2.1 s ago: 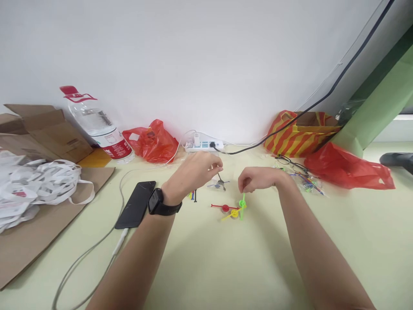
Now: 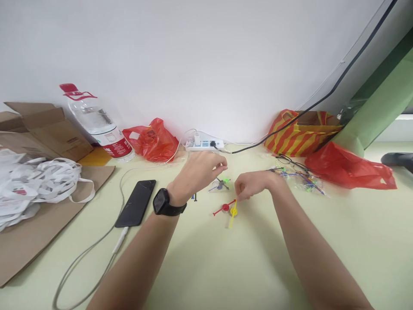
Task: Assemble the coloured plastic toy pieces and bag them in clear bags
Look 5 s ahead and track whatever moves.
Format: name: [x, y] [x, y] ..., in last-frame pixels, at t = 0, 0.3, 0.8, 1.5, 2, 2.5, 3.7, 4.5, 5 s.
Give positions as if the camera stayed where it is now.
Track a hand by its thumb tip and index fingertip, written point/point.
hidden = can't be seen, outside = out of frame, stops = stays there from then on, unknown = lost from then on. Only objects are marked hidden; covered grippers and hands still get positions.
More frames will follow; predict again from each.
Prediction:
green assembled toy spinner: [226, 182] [226, 180] [223, 182] [230, 177] [229, 176] hidden [225, 175] [236, 172] [231, 175]
yellow assembled toy spinner: [234, 211] [235, 210] [233, 184] [234, 160] [222, 177] [219, 172] [219, 175] [228, 172] [222, 171]
red assembled toy spinner: [225, 208] [225, 208] [225, 208] [225, 208] [225, 208] [218, 203] [225, 168] [228, 169] [230, 170]
clear plastic bag: [221, 181] [220, 179] [218, 183] [227, 175] [225, 175] [219, 171] [219, 175] [231, 171] [225, 168]
left hand: [225, 166]/[224, 171] [220, 170]/[222, 169] [219, 169]/[221, 175] [228, 171]/[232, 175] [221, 165]/[229, 169] [217, 165]/[223, 166] [221, 167]/[224, 172] [213, 146]/[215, 136] [232, 163]/[228, 153]
right hand: [242, 203]/[243, 200] [243, 201]/[240, 200] [246, 172]/[244, 170] [242, 156]/[235, 153] [237, 160]/[229, 159] [222, 208]/[213, 206] [227, 162]/[228, 173] [233, 162]/[230, 165] [232, 152]/[230, 155]

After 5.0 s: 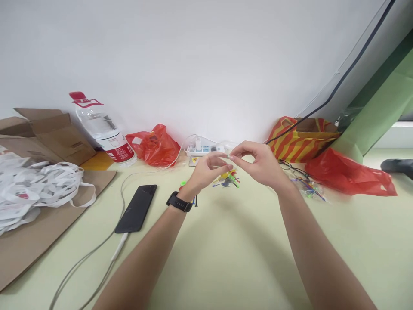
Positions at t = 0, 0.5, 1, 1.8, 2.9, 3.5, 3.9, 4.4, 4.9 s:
green assembled toy spinner: [233, 180] [226, 180] [233, 177] [228, 179] [230, 176] [231, 178] [223, 182] [222, 181] [226, 178]
yellow assembled toy spinner: [225, 176] [220, 173] [226, 174] [221, 177] [223, 174] [226, 177] [216, 181] [216, 179] [219, 177]
left hand: [234, 169]/[230, 158] [222, 164]/[222, 161] [227, 155]/[224, 153] [223, 159]/[222, 159] [221, 156]/[217, 150] [225, 162]/[225, 159] [223, 162]/[223, 159] [220, 161]/[220, 157] [220, 160]/[219, 156]
right hand: [234, 158]/[232, 160] [232, 155]/[231, 156] [231, 156]/[234, 161] [233, 159]/[232, 158] [240, 155]/[240, 155] [234, 160]/[232, 153] [233, 159]/[234, 161] [232, 164]/[228, 161] [233, 158]/[233, 159]

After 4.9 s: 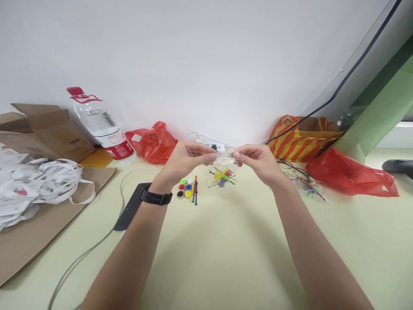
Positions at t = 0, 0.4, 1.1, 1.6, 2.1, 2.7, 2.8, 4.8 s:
clear plastic bag: [222, 171] [220, 170] [222, 173] [224, 168] [224, 167] [225, 166] [225, 167] [271, 181]
yellow plastic disc: [188, 194] [188, 194] [188, 194] [188, 194] [188, 194] [188, 194] [188, 194] [201, 195]
black plastic arrow stick: [196, 195] [196, 195] [196, 195] [196, 195] [196, 195] [196, 195] [196, 195] [208, 195]
red plastic arrow stick: [196, 183] [196, 183] [196, 183] [196, 183] [196, 183] [196, 183] [196, 183] [208, 185]
left hand: [219, 158]/[219, 155] [220, 157]/[218, 153] [222, 160]/[222, 155] [213, 156]/[215, 151] [222, 157]/[220, 150] [219, 155]/[217, 151] [219, 156]/[217, 149] [210, 186]/[205, 183]
right hand: [233, 156]/[233, 158] [232, 156]/[234, 156] [226, 158]/[226, 163] [238, 155]/[234, 150] [232, 156]/[229, 152] [240, 154]/[237, 152] [238, 154]/[236, 150] unknown

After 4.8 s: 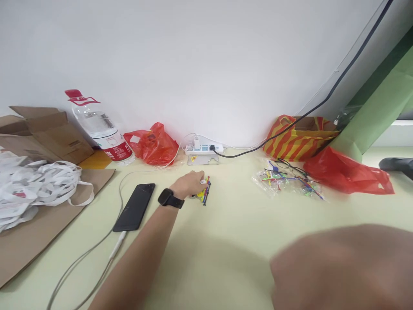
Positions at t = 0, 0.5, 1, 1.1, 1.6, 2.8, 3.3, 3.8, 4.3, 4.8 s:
white plastic disc: hidden hidden [231, 193] [231, 194] [230, 201] [227, 200] stops
green plastic disc: hidden [224, 190] hidden hidden hidden [220, 197] [220, 195] [220, 199] [216, 199] hidden
blue plastic disc: hidden hidden [221, 205] [222, 205] [220, 203] [214, 205] [214, 204] [212, 204] [209, 204] hidden
yellow plastic disc: [200, 195] [208, 204] [217, 215] [220, 218] [211, 207] [209, 208] [208, 207] hidden hidden hidden
blue plastic arrow stick: hidden [234, 203] [236, 205] [233, 209] [235, 215] hidden hidden [256, 200] stops
black plastic arrow stick: [206, 195] [237, 204] [240, 209] [237, 213] [245, 225] [253, 239] stops
red plastic arrow stick: [206, 185] [234, 197] [235, 203] hidden hidden [242, 212] [241, 212] [246, 203] [249, 195] hidden
yellow plastic arrow stick: hidden [229, 202] [232, 204] hidden hidden hidden hidden [232, 198] [238, 190] [235, 187]
green plastic arrow stick: hidden hidden hidden [234, 214] hidden [227, 219] [227, 219] [233, 211] [238, 204] [233, 201]
left hand: [208, 186]/[203, 183] [233, 195]/[230, 192] [230, 213]/[230, 194] [232, 227]/[230, 194] [222, 209]/[228, 195] [220, 211]/[224, 209] [219, 208]/[225, 208] [227, 216]/[225, 217] [217, 202]/[224, 201] [223, 205]/[222, 202]

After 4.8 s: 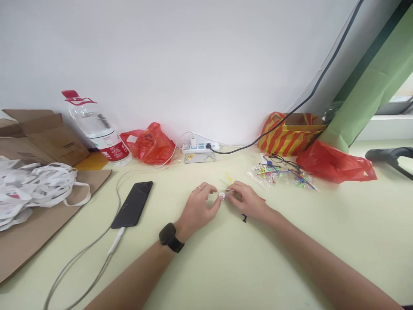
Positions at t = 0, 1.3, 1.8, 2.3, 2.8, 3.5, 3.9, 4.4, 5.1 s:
white plastic arrow stick: [229, 192] [214, 195] [215, 195] [217, 197] [226, 195] [221, 190] [221, 189] [219, 188] [221, 192]
left hand: [219, 197]/[218, 195] [226, 197]/[225, 193] [223, 196]/[225, 191] [224, 198]/[225, 195] [226, 198]/[227, 197] [219, 189]/[217, 186] stops
right hand: [228, 195]/[225, 195] [225, 194]/[221, 191] [226, 193]/[221, 190] [227, 196]/[221, 192] [226, 194]/[224, 189] [233, 182]/[241, 208] [235, 181]/[228, 180] [231, 184]/[232, 194] [229, 189]/[226, 183]

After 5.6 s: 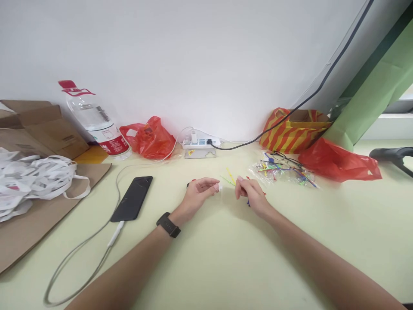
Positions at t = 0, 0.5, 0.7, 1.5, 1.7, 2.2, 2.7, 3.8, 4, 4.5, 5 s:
white plastic disc: [220, 187] [220, 187] [219, 187] [217, 186] [219, 186] [191, 165] [177, 164] [186, 172] stops
green plastic disc: [206, 183] [206, 183] [206, 183] [206, 183] [206, 183] [206, 183] [206, 183] [206, 183] [209, 182] [219, 180] [219, 180]
blue plastic disc: [196, 187] [196, 187] [196, 187] [196, 187] [196, 187] [196, 187] [196, 187] [195, 187] [203, 188] [212, 186] [210, 184]
white plastic arrow stick: [221, 187] [222, 190] [221, 187] [218, 190] [221, 190] [191, 163] [177, 162] [184, 172] stops
blue plastic arrow stick: [251, 186] [251, 186] [251, 186] [251, 186] [251, 186] [251, 186] [249, 198] [239, 179] [237, 176] [232, 179] [221, 184]
left hand: [220, 187]/[220, 184] [221, 187]/[220, 184] [221, 187]/[220, 184] [219, 186]/[218, 183] [221, 187]/[219, 184] [183, 162]/[190, 164] [182, 163]/[179, 165] [205, 185]/[199, 184] [209, 190]/[209, 187] [217, 190]/[214, 188] [216, 186]/[212, 188]
right hand: [237, 178]/[238, 199] [225, 189]/[223, 191] [224, 191]/[223, 192] [232, 180]/[233, 192] [225, 187]/[225, 192] [240, 176]/[240, 179] [249, 190]/[251, 192] [244, 178]/[245, 181] [242, 177]/[244, 181] [235, 182]/[230, 184] [231, 189]/[227, 192]

